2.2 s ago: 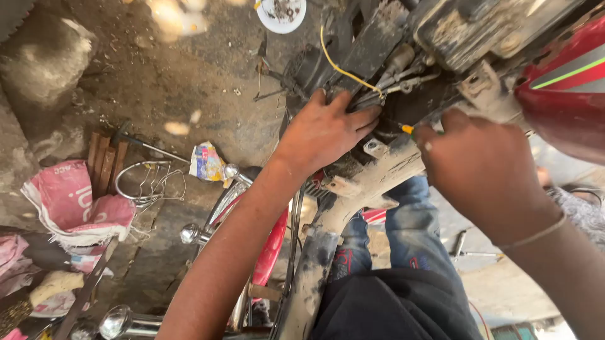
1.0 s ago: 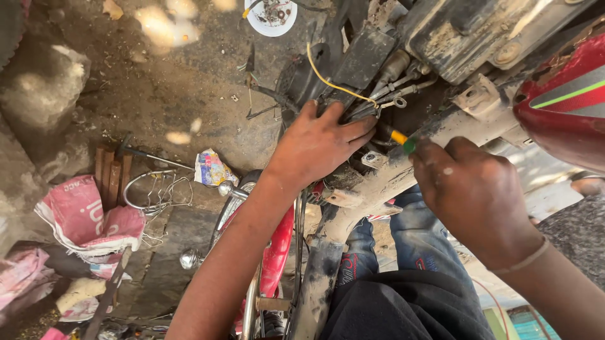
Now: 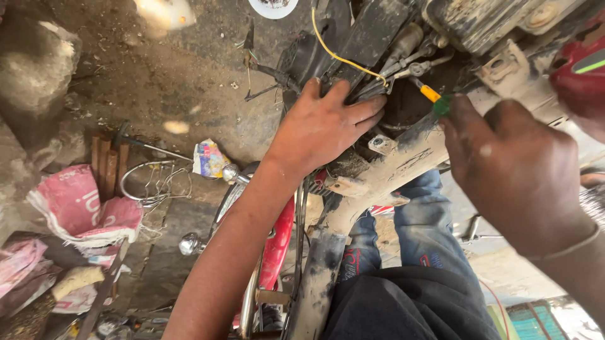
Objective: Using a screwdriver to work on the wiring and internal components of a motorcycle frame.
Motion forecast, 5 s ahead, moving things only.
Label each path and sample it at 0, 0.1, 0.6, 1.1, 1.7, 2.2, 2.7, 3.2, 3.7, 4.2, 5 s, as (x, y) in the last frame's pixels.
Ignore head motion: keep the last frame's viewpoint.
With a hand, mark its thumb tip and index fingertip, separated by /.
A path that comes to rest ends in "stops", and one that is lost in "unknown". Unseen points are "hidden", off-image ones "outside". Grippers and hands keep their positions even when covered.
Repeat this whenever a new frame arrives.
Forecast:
green and yellow screwdriver: (439, 101) (441, 117) (423, 111) (432, 104) (451, 93) (423, 95) (426, 114) (416, 88) (412, 115) (410, 116) (408, 123)
right hand: (445, 127)/(454, 100) (449, 139)/(458, 117) (436, 124)/(437, 110) (439, 128)/(442, 100) (463, 114)/(463, 91) (452, 113)/(435, 91) (439, 132)/(442, 115) (425, 115)/(432, 91) (431, 129)/(438, 123) (419, 124)/(430, 122) (414, 138)/(426, 127)

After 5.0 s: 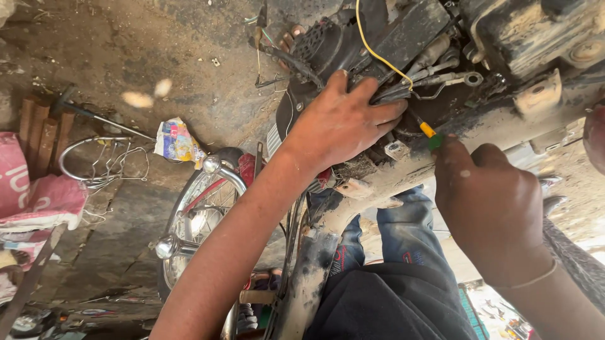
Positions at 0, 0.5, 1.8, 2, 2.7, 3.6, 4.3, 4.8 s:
green and yellow screwdriver: (434, 138) (422, 144) (486, 141) (456, 128) (477, 150) (452, 113) (458, 115) (462, 115)
left hand: (371, 125)/(389, 119) (372, 124)/(389, 119) (373, 125)/(385, 117) (374, 128)/(383, 114) (380, 132)/(392, 108) (382, 130)/(391, 111) (392, 130)/(402, 101) (387, 129)/(395, 107)
right hand: (440, 153)/(451, 144) (424, 160)/(435, 147) (508, 167)/(507, 143) (467, 144)/(460, 123) (507, 171)/(498, 157) (456, 119)/(458, 102) unknown

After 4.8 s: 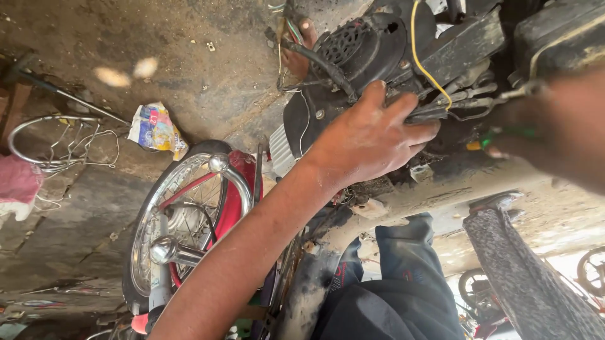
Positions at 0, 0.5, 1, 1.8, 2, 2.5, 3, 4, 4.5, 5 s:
green and yellow screwdriver: (483, 144) (480, 144) (536, 159) (492, 146) (486, 136) (489, 137) (481, 147) (476, 210) (475, 220) (456, 198)
left hand: (415, 153)/(425, 131) (424, 150)/(440, 124) (414, 151)/(423, 132) (416, 150)/(426, 135) (415, 154)/(430, 131) (413, 158)/(429, 135) (414, 155)/(432, 136) (163, 120)/(132, 93) (252, 182)/(240, 150) (312, 181)/(279, 157)
right hand: (492, 149)/(493, 141) (511, 141)/(525, 134) (551, 186)/(553, 171) (503, 178)/(504, 155) (500, 177)/(500, 149) (503, 167)/(514, 145) (501, 179)/(508, 156) (509, 242)/(516, 227) (499, 254)/(512, 241) (489, 225)/(499, 207)

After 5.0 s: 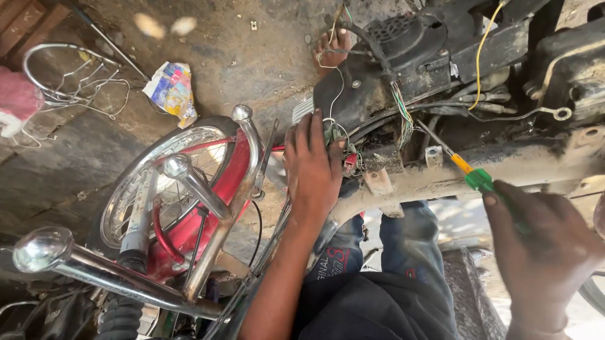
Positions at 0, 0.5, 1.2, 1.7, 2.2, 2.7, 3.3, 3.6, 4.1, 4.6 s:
green and yellow screwdriver: (472, 173) (472, 163) (482, 180) (475, 172) (470, 181) (486, 173) (481, 163) (482, 163) (471, 174) (473, 168)
right hand: (497, 200)/(509, 183) (494, 181)/(504, 175) (511, 201)/(517, 191) (495, 190)/(507, 181) (491, 206)/(504, 196) (501, 199)/(510, 187) (505, 191)/(509, 180) (494, 187)/(509, 174) (488, 196)/(504, 183) (490, 194)/(506, 175)

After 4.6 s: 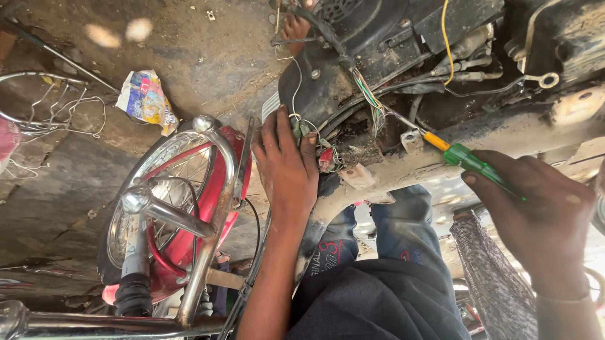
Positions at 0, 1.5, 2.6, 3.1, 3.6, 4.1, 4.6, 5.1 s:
green and yellow screwdriver: (449, 149) (441, 141) (443, 134) (446, 137) (445, 136) (429, 137) (433, 154) (427, 139)
right hand: (471, 176)/(485, 153) (444, 162)/(460, 154) (466, 156)/(465, 128) (466, 163)/(474, 132) (455, 159)/(465, 133) (429, 169)/(455, 145) (436, 191)/(449, 155) (431, 171)/(449, 145)

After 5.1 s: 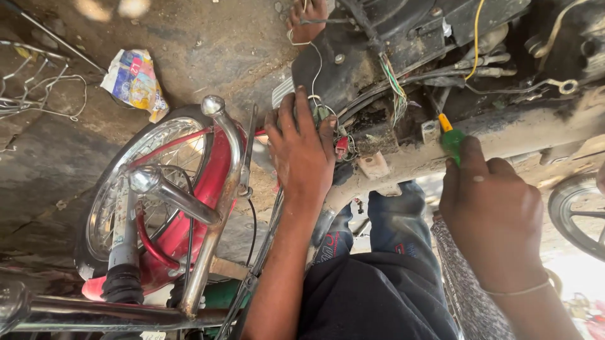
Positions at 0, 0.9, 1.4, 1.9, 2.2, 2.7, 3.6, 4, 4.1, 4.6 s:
green and yellow screwdriver: (449, 132) (453, 136) (443, 123) (463, 174) (538, 219) (508, 227) (476, 143) (533, 220) (528, 220) (537, 234)
left hand: (329, 120)/(299, 90) (330, 118)/(299, 88) (330, 116)/(296, 86) (330, 120)/(298, 90) (330, 128)/(298, 97) (345, 245)/(306, 221) unknown
right hand: (452, 164)/(469, 139) (458, 170)/(477, 141) (431, 159)/(465, 135) (455, 213)/(486, 185) (520, 252)/(556, 232) (511, 263)/(513, 242) (474, 159)/(478, 147) (532, 244)/(531, 212) (526, 244)/(529, 215) (542, 252)/(555, 229)

